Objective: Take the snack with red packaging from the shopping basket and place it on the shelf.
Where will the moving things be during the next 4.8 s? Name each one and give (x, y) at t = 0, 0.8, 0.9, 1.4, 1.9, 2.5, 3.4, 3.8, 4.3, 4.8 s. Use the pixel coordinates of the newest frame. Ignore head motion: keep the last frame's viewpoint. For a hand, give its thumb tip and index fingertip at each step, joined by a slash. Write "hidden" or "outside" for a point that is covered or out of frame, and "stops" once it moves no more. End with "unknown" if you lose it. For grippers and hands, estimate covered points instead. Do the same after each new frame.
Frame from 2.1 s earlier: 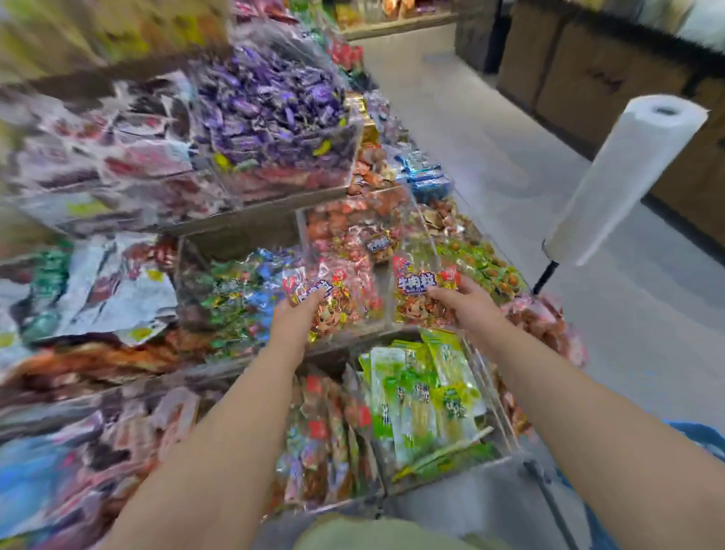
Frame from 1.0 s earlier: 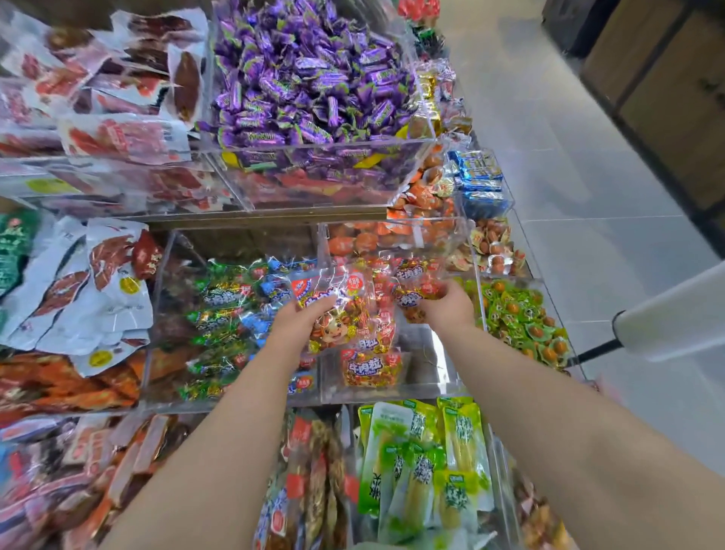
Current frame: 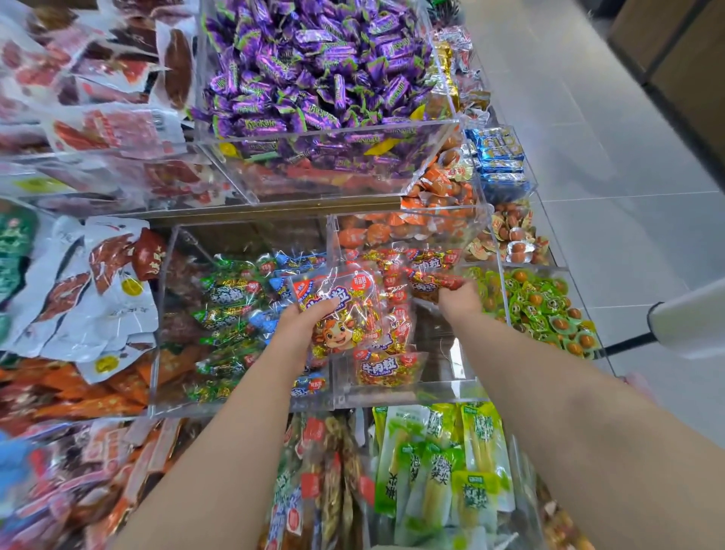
red beef snack packet: (339, 311) (340, 308) (340, 307) (384, 283) (437, 297) (431, 293) (434, 279) (431, 276) (435, 286) (435, 286)
left hand: (339, 301)/(331, 301) (338, 300)/(332, 301) (340, 298)/(334, 300) (389, 271)/(352, 267) (339, 287)/(332, 285) (333, 287)/(334, 291) (334, 287)/(340, 298) (334, 288)/(339, 299) (351, 303)/(340, 297) outside
right hand: (449, 291)/(460, 284) (423, 266)/(422, 274) (425, 269)/(423, 276) (397, 293)/(413, 229) (458, 306)/(454, 272) (448, 321)/(432, 294) (422, 288)/(448, 288) (422, 288)/(445, 272) (452, 320)/(446, 316) outside

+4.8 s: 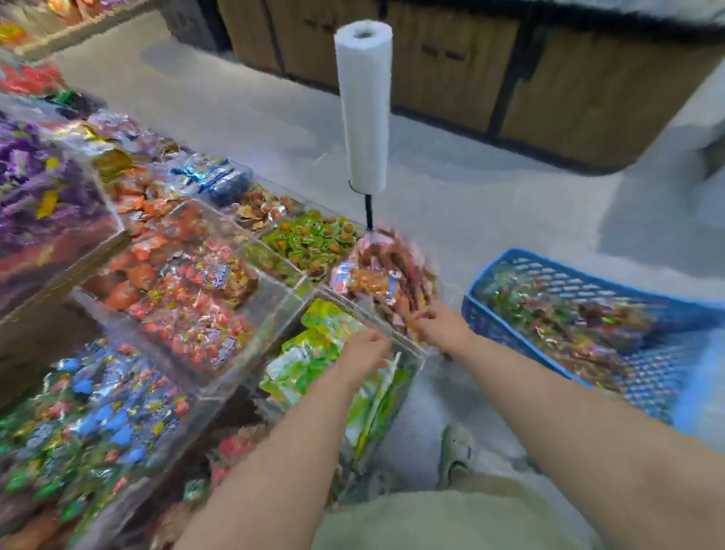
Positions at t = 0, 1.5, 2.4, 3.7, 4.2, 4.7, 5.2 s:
red beef snack packet: hidden (628, 312) (628, 312) (610, 319) (591, 312) (508, 305) (325, 302)
red beef snack packet: hidden (605, 352) (581, 364) (525, 303) (519, 296) (423, 335) (233, 382)
left hand: (386, 343)/(391, 349) (530, 297)/(530, 301) (538, 314)/(532, 320) (531, 295)/(524, 294) (523, 291)/(516, 287) (427, 322)/(414, 317) (228, 377)/(216, 374)
right hand: (412, 317)/(410, 328) (623, 365)/(622, 366) (590, 362)/(596, 374) (607, 309)/(628, 339) (592, 305)/(604, 322) (507, 310)/(504, 298) (327, 305)/(329, 293)

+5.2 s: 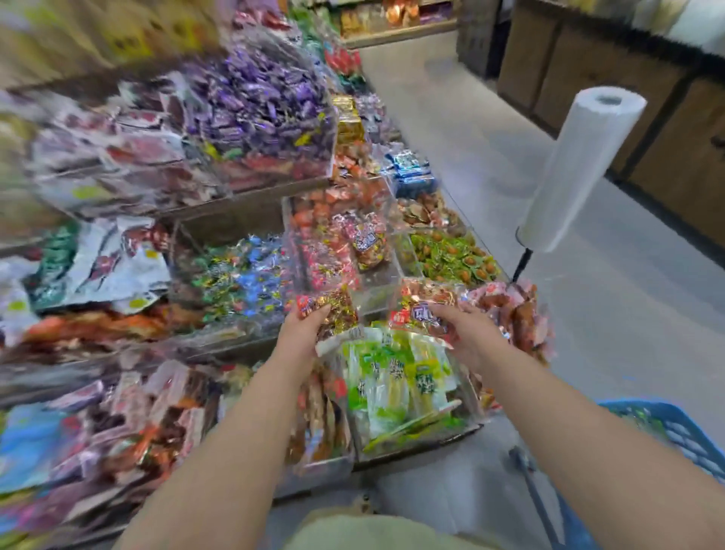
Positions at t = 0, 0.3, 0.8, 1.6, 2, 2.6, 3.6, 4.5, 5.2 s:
red beef snack packet: (426, 308) (390, 253) (372, 233) (356, 221) (367, 227) (375, 261) (368, 253) hidden hidden
red beef snack packet: (328, 315) (298, 272) (307, 260) (306, 248) (298, 247) (299, 250) (296, 253) (342, 236) (338, 263)
left hand: (329, 308)/(324, 301) (300, 273)/(280, 264) (305, 253)/(280, 260) (297, 233)/(272, 242) (292, 230)/(272, 239) (290, 232)/(271, 239) (287, 237)/(274, 242) (314, 218)/(324, 232) (332, 242)/(325, 245)
right hand: (426, 312)/(435, 306) (389, 251)/(417, 249) (374, 235)/(389, 221) (371, 220)/(373, 222) (363, 210)/(368, 209) (387, 258)/(369, 252) (373, 262)/(367, 246) (333, 220)/(338, 211) (335, 246)/(352, 236)

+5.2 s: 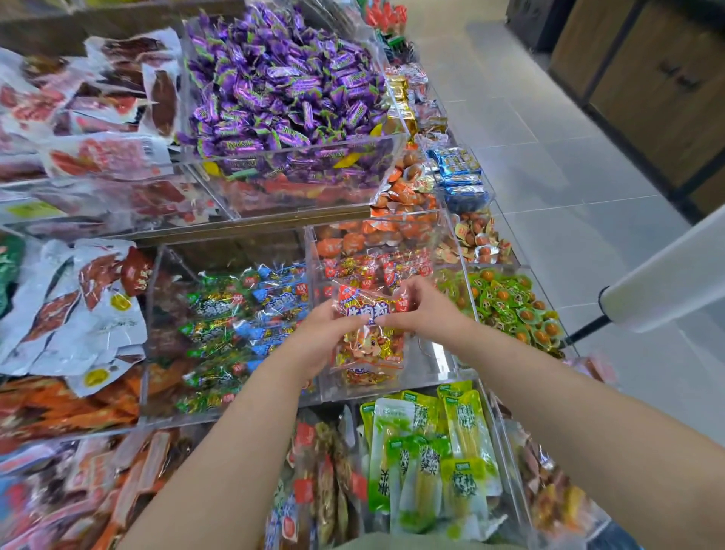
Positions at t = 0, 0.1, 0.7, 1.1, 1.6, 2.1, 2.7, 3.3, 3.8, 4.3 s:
red beef snack packet: (370, 325) (367, 326) (419, 316) (416, 324) (410, 325) (410, 325) (410, 325) hidden hidden hidden
left hand: (370, 313)/(356, 302) (368, 318)/(363, 305) (339, 305)/(317, 299) (318, 300)/(316, 299) (318, 302)/(320, 306) (329, 297)/(321, 302) (446, 423)/(452, 415) outside outside outside
right hand: (374, 320)/(395, 297) (379, 326)/(396, 303) (428, 307)/(408, 307) (422, 319)/(414, 314) (421, 324)/(388, 286) (416, 336)/(400, 282) (575, 467)/(569, 460) outside outside outside

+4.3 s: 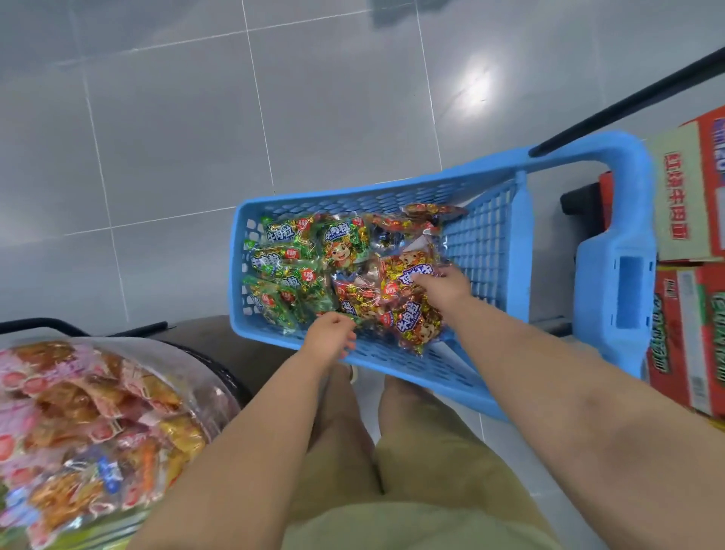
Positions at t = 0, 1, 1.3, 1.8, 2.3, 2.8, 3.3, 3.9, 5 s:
red beef snack packet: (408, 276) (342, 321) (324, 327) (185, 429) outside outside outside outside outside
red beef snack packet: (415, 319) (412, 322) (399, 290) (247, 332) outside outside outside outside outside
left hand: (349, 320)/(352, 327) (338, 313)/(337, 310) (321, 319)/(313, 311) (188, 404)/(173, 396) outside outside outside outside outside
right hand: (409, 276)/(429, 274) (408, 328)/(431, 298) (402, 302)/(418, 288) (257, 344)/(254, 324) outside outside outside outside outside

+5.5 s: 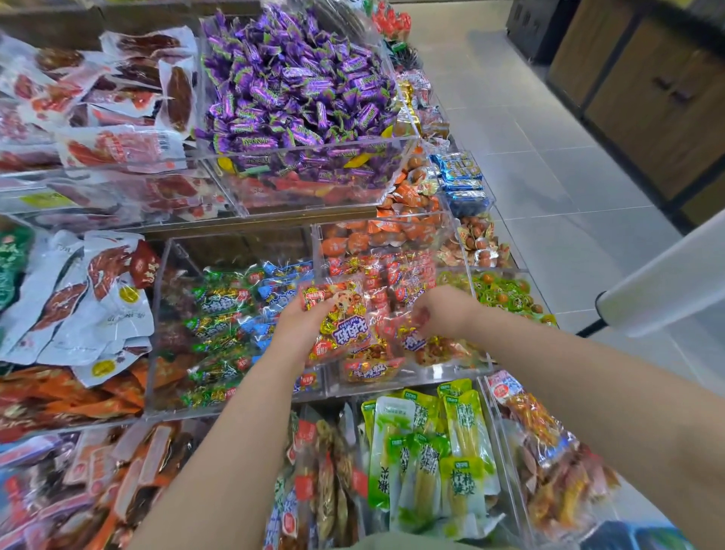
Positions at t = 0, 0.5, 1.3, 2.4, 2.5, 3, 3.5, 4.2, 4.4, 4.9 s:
red beef snack packet: (339, 319) (338, 319) (350, 318) (415, 338) (413, 338) (412, 349) (418, 344) stops
left hand: (334, 294)/(316, 289) (330, 298)/(322, 297) (335, 291)/(328, 295) (376, 340)/(375, 349) (357, 328)/(356, 335) (327, 323)/(315, 315) (325, 324)/(318, 317) (332, 329)/(328, 328) (361, 359)/(356, 343) outside
right hand: (420, 331)/(417, 321) (421, 346)/(398, 304) (401, 301)/(400, 281) (425, 326)/(426, 321) (417, 340)/(413, 329) (412, 358)/(391, 331) (418, 351)/(396, 305) (438, 339)/(434, 335) (483, 382)/(479, 383) outside

